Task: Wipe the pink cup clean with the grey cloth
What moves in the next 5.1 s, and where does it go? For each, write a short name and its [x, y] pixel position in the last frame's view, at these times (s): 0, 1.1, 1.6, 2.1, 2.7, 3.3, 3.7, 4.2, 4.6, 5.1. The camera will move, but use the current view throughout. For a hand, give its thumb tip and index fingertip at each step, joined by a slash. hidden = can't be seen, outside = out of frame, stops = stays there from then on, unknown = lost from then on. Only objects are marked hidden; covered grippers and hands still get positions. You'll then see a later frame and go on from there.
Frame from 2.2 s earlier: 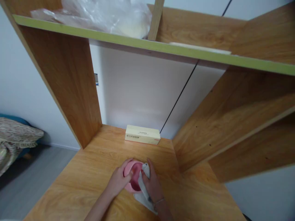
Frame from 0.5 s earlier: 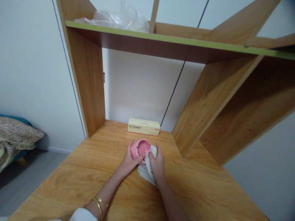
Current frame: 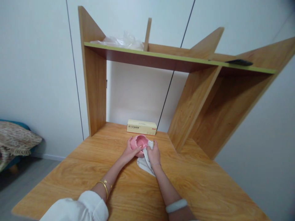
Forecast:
pink cup: [140, 145] [145, 141] [142, 146] [140, 145] [143, 142] [143, 148] [143, 143] [141, 146] [143, 147] [145, 144]
left hand: [142, 146]/[132, 137] [145, 150]/[136, 135] [139, 150]/[136, 135] [139, 148]/[136, 134] [143, 149]/[136, 133] [141, 151]/[140, 135] [142, 148]/[136, 134] [138, 147]/[137, 136] [140, 151]/[139, 136] [145, 150]/[138, 134]
right hand: [149, 146]/[154, 139] [151, 144]/[155, 138] [150, 144]/[158, 136] [148, 146]/[155, 136] [150, 145]/[155, 137] [150, 146]/[155, 136] [151, 143]/[157, 136] [149, 143]/[158, 135] [149, 147]/[156, 134] [152, 144]/[157, 137]

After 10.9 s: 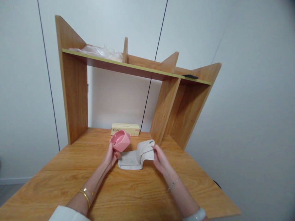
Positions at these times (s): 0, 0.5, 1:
pink cup: [120, 141] [124, 144] [140, 143]
grey cloth: [138, 156] [142, 163] [142, 167]
left hand: [116, 141]/[117, 146] [121, 143]/[120, 145] [138, 141]/[135, 141]
right hand: [151, 146]/[149, 148] [146, 152]/[148, 158] [148, 177]/[143, 173]

